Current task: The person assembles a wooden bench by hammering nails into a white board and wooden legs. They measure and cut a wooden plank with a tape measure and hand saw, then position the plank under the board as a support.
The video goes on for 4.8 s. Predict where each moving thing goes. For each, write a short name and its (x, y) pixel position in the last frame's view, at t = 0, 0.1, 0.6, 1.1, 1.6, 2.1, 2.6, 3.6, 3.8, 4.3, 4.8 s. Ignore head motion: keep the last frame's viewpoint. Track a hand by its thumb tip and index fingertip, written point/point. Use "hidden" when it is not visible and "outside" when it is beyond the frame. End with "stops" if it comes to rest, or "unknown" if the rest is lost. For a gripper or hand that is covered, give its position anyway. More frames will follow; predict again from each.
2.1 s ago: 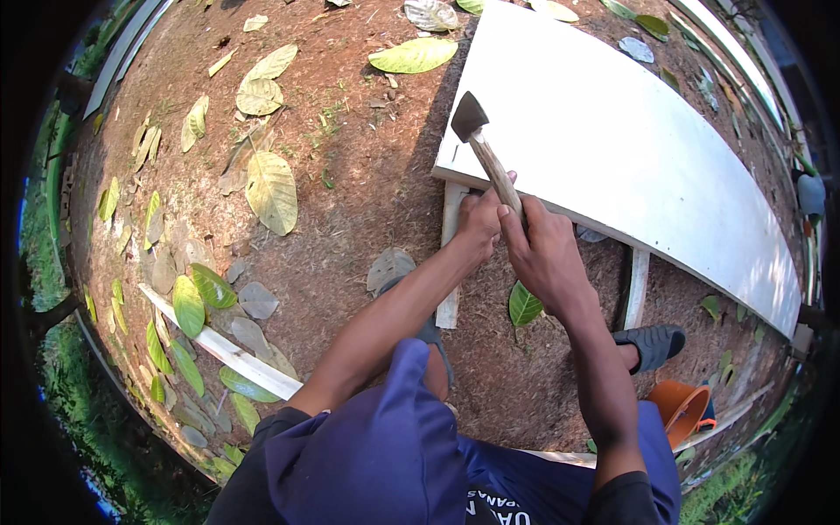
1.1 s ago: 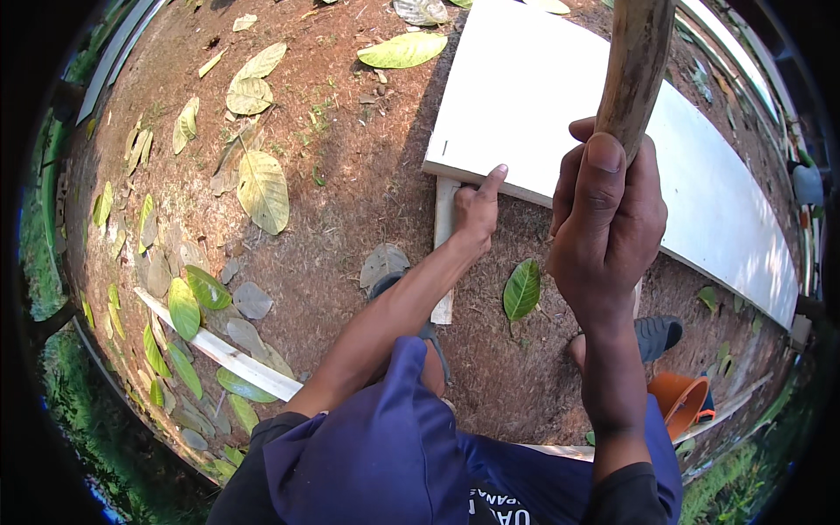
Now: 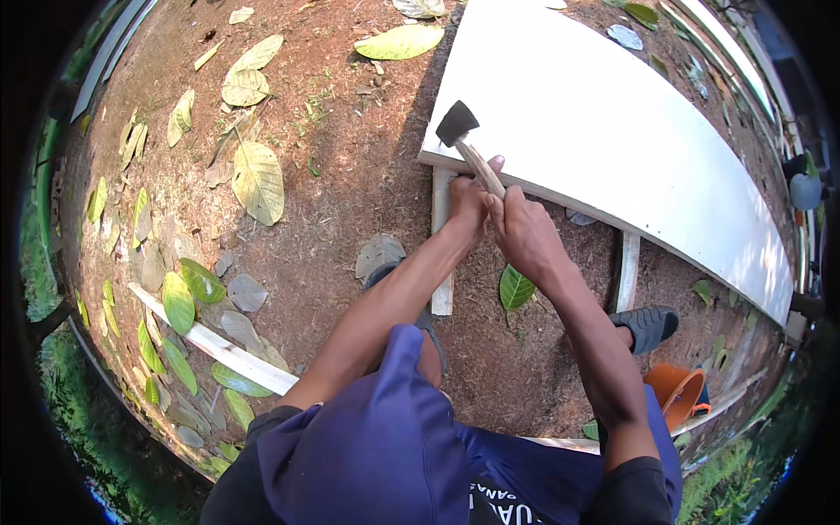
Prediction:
hatchet with wooden handle: (470, 154) (490, 111) (503, 75) (532, 64) (477, 141) (431, 191) (431, 114) (472, 168) (471, 117) (500, 160) (524, 193)
left hand: (494, 161)/(496, 182) (486, 157)/(490, 177) (485, 151)/(483, 173) (486, 151)/(486, 174) (490, 156)/(496, 177) (504, 169)/(515, 168) (501, 157)/(519, 181) (512, 160)/(510, 171) (501, 163)/(501, 174) (503, 178)/(506, 194) (469, 194)/(495, 204)
right hand: (505, 179)/(517, 193) (501, 168)/(516, 189) (509, 148)/(518, 163) (520, 137)/(522, 154) (493, 194)/(509, 197) (476, 209)/(492, 203) (477, 185)/(490, 181) (502, 200)/(522, 216) (497, 179)/(509, 195) (504, 214)/(510, 216) (491, 254)/(497, 257)

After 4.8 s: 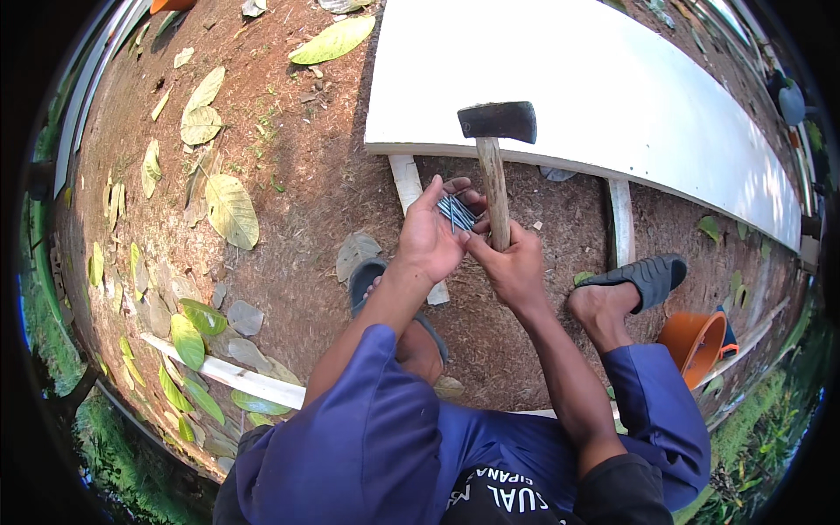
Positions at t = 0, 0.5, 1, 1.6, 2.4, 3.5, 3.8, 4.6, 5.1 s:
hatchet with wooden handle: (491, 164) (467, 167) (490, 169) (480, 176) (511, 164) (501, 124) (499, 120) (490, 136) (521, 94)
bunch of steel nails: (455, 211) (453, 215) (437, 252) (434, 229) (433, 129) (433, 139) (433, 142) (440, 144) (427, 141)
single steel nail: hidden hidden (483, 214) (473, 220) (468, 122) (468, 122) (467, 122) (473, 125) (468, 133)
left hand: (434, 177)/(463, 183) (437, 183)/(462, 192) (435, 220)/(448, 228) (460, 225)/(460, 229) (453, 128)/(452, 125) unknown
right hand: (467, 235)/(476, 237) (461, 232)/(467, 237) (475, 233)/(471, 235) (467, 237)/(467, 238) (497, 229)/(499, 235) (529, 190)/(538, 209) (529, 187)/(540, 207) (520, 189)/(535, 209) (544, 171)/(552, 194)

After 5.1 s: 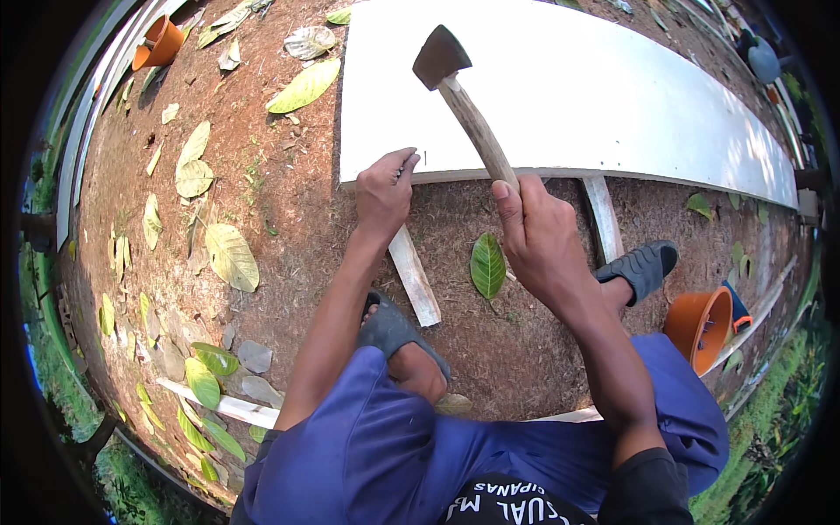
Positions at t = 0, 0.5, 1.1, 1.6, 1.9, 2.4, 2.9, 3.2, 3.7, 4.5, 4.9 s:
hatchet with wooden handle: (469, 115) (502, 79) (464, 163) (450, 184) (564, 167) (465, 185) (461, 168) (459, 182) (460, 185) (448, 179) (483, 171)
bunch of steel nails: (399, 172) hidden hidden hidden hidden hidden hidden hidden (347, 135) (436, 223) (436, 229)
left hand: (411, 152)/(411, 147) (366, 125)/(363, 130) (373, 124)/(373, 133) (359, 123)/(362, 132) (371, 127)/(375, 137) (368, 125)/(369, 131) (365, 129)/(366, 136) (368, 125)/(367, 135) (357, 119)/(360, 124) (414, 190)/(447, 190) (465, 228)/(468, 225)
right hand: (499, 184)/(515, 203) (513, 164)/(523, 182) (492, 216)/(509, 229) (476, 231)/(492, 241) (514, 224)/(519, 219) (483, 227)/(500, 236) (482, 223)/(498, 231) (481, 223)/(496, 231) (477, 229)/(493, 241) (450, 249)/(456, 248) (465, 239)/(468, 242)

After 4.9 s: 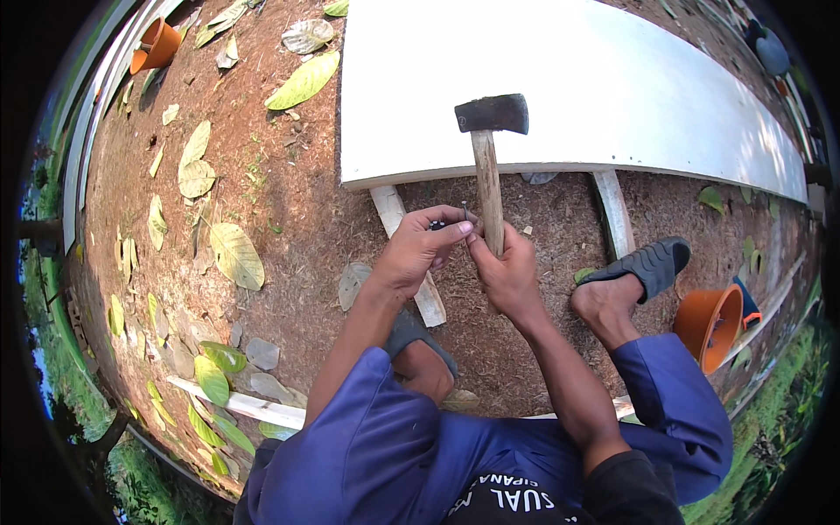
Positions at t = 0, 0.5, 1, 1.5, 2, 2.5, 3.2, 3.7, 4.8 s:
hatchet with wooden handle: (487, 164) (528, 180) (533, 192) (525, 159) (522, 172) (537, 142) (525, 158) (522, 178) (631, 103)
bunch of steel nails: (438, 226) (451, 141) (465, 144) (466, 154) (469, 158) (464, 147) hidden hidden hidden
single steel nail: (466, 214) (480, 145) (495, 146) (498, 148) (500, 154) (497, 152) stops
left hand: (469, 225)/(473, 222) (472, 145)/(469, 141) (486, 149)/(479, 145) (486, 150)/(484, 143) (486, 150)/(488, 147) (484, 147)/(482, 140) (435, 115)/(429, 120) stops
right hand: (470, 235)/(473, 238) (514, 244)/(517, 246) (524, 248)/(529, 251) (544, 218)/(556, 238) (541, 225)/(555, 243) (556, 215)/(565, 230) (545, 220)/(560, 235) (541, 230)/(551, 247) (589, 208)/(588, 216)

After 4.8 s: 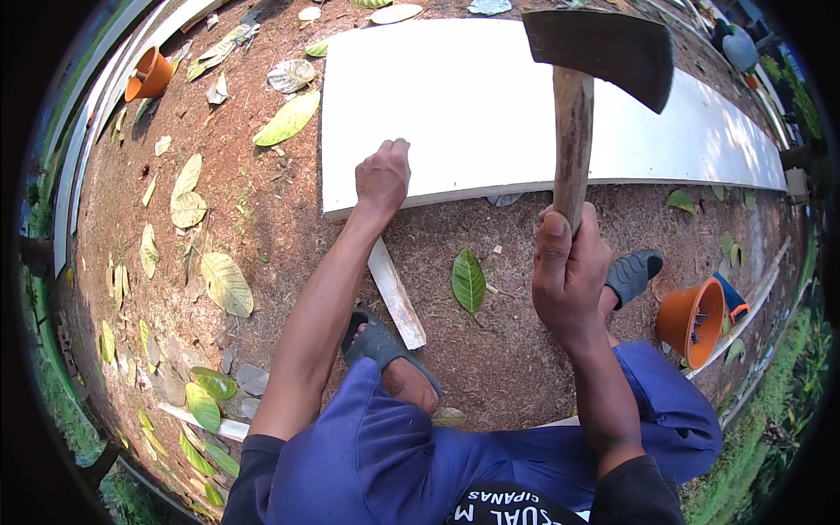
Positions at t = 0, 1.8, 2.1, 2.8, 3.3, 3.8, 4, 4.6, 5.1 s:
hatchet with wooden handle: (574, 118) (489, 187) (495, 188) (521, 182) (539, 213) (547, 227) (540, 214) (558, 190) (567, 160)
bunch of steel nails: hidden (446, 232) (449, 242) (454, 246) (474, 161) (487, 165) (490, 168) (499, 168) (498, 173)
single steel nail: hidden hidden hidden (487, 257) (502, 167) (513, 166) (514, 168) (524, 167) (524, 167)
left hand: (406, 151)/(402, 155) (433, 203)/(453, 200) (440, 213)/(461, 212) (483, 257)/(481, 258) (499, 169)/(494, 166) (509, 167)/(504, 164) (510, 168)/(506, 165) (519, 167)/(516, 161) (519, 170)/(516, 164)
right hand: (542, 215)/(545, 225) (465, 250)/(467, 254) (468, 251)/(467, 254) (496, 249)/(494, 252) (522, 272)/(524, 273) (536, 281)/(538, 287) (533, 267)/(538, 282) (555, 244)/(557, 266) (572, 221)/(573, 243)

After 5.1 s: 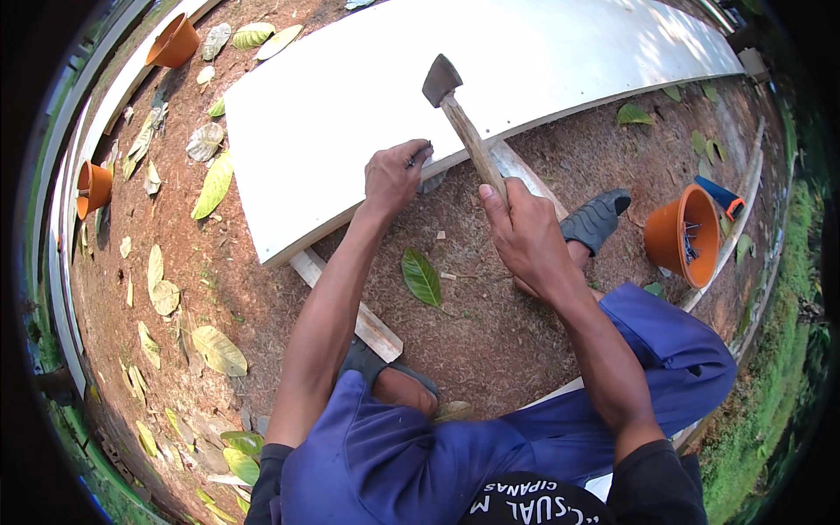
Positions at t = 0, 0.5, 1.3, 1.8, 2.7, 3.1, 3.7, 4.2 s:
hatchet with wooden handle: (462, 125) (475, 102) (515, 53) (524, 93) (464, 171) (477, 154) (477, 120) (483, 125)
bunch of steel nails: (411, 161) (415, 161) (374, 144) (380, 144) (377, 143) (382, 142) (366, 147) (369, 148)
left hand: (430, 150)/(427, 144) (432, 152)/(431, 147) (391, 126)/(396, 132) (395, 129)/(399, 135) (391, 120)/(399, 127) (393, 124)/(399, 132) (383, 126)/(389, 132) (385, 128)/(391, 136)
right hand: (488, 187)/(503, 209) (487, 184)/(504, 203) (495, 153)/(515, 177) (498, 186)/(511, 203) (496, 212)/(513, 221) (498, 210)/(513, 216) (491, 194)/(503, 206) (481, 197)/(496, 211)

